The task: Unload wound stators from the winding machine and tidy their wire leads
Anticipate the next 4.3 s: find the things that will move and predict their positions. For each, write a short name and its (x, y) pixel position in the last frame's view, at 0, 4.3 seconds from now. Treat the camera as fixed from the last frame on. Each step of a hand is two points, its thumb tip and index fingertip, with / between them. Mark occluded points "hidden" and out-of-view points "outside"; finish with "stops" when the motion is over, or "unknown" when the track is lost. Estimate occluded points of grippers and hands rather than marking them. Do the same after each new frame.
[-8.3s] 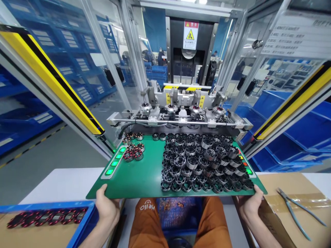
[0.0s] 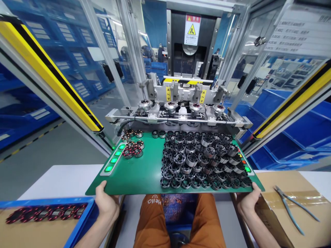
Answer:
right hand: (251, 180)/(245, 174) (158, 236)/(165, 210)

